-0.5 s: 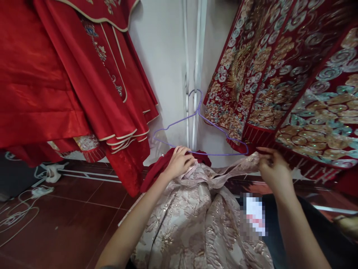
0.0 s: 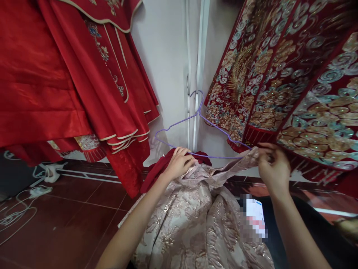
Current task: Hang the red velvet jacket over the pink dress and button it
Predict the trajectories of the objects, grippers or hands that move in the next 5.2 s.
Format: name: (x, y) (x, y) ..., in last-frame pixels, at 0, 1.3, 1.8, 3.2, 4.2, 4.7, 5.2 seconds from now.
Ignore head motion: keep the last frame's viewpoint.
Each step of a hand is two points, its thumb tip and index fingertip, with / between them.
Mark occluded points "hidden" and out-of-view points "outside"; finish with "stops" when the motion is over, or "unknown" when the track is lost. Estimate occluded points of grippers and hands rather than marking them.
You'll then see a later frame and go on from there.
pink brocade dress: (197, 217) (192, 206) (196, 205) (198, 201) (196, 198) (194, 203) (194, 203)
red velvet jacket: (161, 167) (161, 167) (161, 167) (161, 167) (184, 147) (180, 147) (192, 141)
left hand: (196, 160)/(195, 162) (148, 142)/(148, 143) (156, 129)/(156, 132) (174, 121)/(171, 124) (170, 124)/(167, 128) (168, 115)/(165, 123) (171, 118)/(165, 126)
right hand: (259, 149)/(256, 142) (230, 130)/(229, 131) (230, 128)/(230, 131) (224, 129)/(223, 131) unknown

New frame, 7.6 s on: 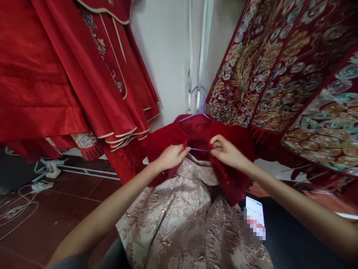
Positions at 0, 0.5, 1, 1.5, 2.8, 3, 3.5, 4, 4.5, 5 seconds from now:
red velvet jacket: (199, 146) (199, 152) (200, 156) (200, 156) (201, 156) (200, 156) (198, 153) stops
left hand: (190, 149)/(182, 157) (189, 158)/(185, 152) (194, 157)/(196, 150) (196, 153)/(198, 149) (200, 154)/(202, 150) (199, 153)/(202, 151) (194, 161)/(197, 156) (191, 174)/(198, 167) (194, 179)/(200, 169) (198, 174)/(199, 161)
right hand: (211, 152)/(212, 145) (202, 154)/(206, 149) (202, 153)/(203, 150) (201, 151)/(202, 148) (203, 152)/(204, 140) (202, 152)/(204, 140) (194, 175)/(203, 157) (201, 173)/(201, 159) (198, 172)/(202, 157) (206, 169)/(210, 163)

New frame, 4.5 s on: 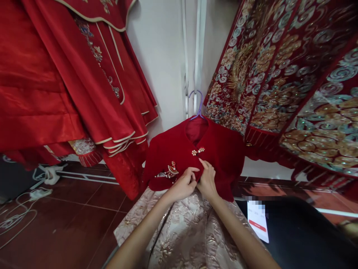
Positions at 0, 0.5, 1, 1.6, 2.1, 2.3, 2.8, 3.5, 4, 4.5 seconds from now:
left hand: (194, 182)/(199, 172) (198, 177)/(198, 164) (195, 178)/(197, 174) (172, 168)/(169, 165) (175, 167)/(174, 164) (176, 167)/(175, 163) (178, 166)/(176, 163) (173, 173)/(173, 170) (179, 186)/(178, 184) (182, 187)/(182, 181)
right hand: (198, 175)/(202, 160) (205, 172)/(209, 166) (187, 176)/(188, 168) (185, 176)/(188, 170) (180, 169)/(180, 166) (181, 168)/(179, 163) (181, 165)/(179, 163) (191, 168)/(189, 164) (189, 183)/(190, 178) (186, 181)/(185, 180)

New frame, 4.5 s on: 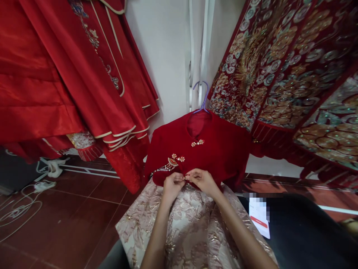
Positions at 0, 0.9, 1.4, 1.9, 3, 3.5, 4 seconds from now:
left hand: (184, 183)/(184, 178) (184, 181)/(184, 179) (169, 171)/(170, 169) (185, 181)/(185, 180) (179, 160)/(178, 160) (179, 162)/(179, 165) (181, 159)/(181, 159)
right hand: (188, 178)/(188, 176) (187, 176)/(186, 175) (203, 166)/(200, 164) (193, 177)/(191, 176) (201, 190)/(201, 189) (202, 192)/(202, 190) (200, 190)/(200, 188)

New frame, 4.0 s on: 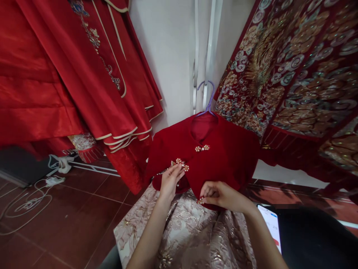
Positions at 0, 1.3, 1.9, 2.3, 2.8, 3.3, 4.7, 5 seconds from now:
pink brocade dress: (192, 232) (192, 232) (192, 232) (192, 232) (198, 218) (200, 218) (200, 227) (200, 228)
red velvet jacket: (202, 158) (207, 159) (204, 160) (205, 136) (153, 178) stops
left hand: (183, 165)/(183, 164) (206, 152)/(207, 150) (199, 148)/(200, 147) (177, 132)/(179, 133) (161, 141)/(159, 144) (166, 133)/(165, 134) (216, 165)/(210, 168) (215, 166)/(210, 167)
right hand: (202, 201)/(202, 198) (213, 194)/(209, 190) (202, 145)/(206, 135) (233, 135)/(241, 126) (245, 128)/(252, 132) (251, 137)/(246, 136) (282, 167)/(274, 165) (281, 160)/(273, 157)

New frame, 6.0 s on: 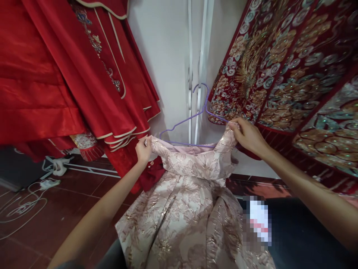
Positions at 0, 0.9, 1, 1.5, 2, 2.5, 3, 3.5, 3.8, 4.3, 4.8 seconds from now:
red velvet jacket: (153, 173) (153, 173) (153, 173) (153, 173) (153, 173) (153, 173) (155, 167) (185, 136) (185, 139) (184, 134) (197, 138)
left hand: (151, 137)/(152, 138) (154, 132)/(157, 134) (160, 126)/(162, 128) (149, 138)/(151, 140) (149, 138)/(151, 140) (172, 128)/(173, 127) (162, 158)/(161, 156) (185, 115)/(186, 115) (180, 116)/(181, 117) (182, 118)/(186, 117) (171, 110)/(173, 109)
right hand: (231, 125)/(228, 125) (230, 126)/(227, 126) (229, 126)/(227, 126) (230, 125)/(227, 126) (230, 126)/(228, 126) (233, 133)/(230, 134) (230, 128)/(224, 130) (229, 128)/(223, 136) (218, 154)/(214, 151) (200, 154)/(202, 149) (221, 132)/(218, 125)

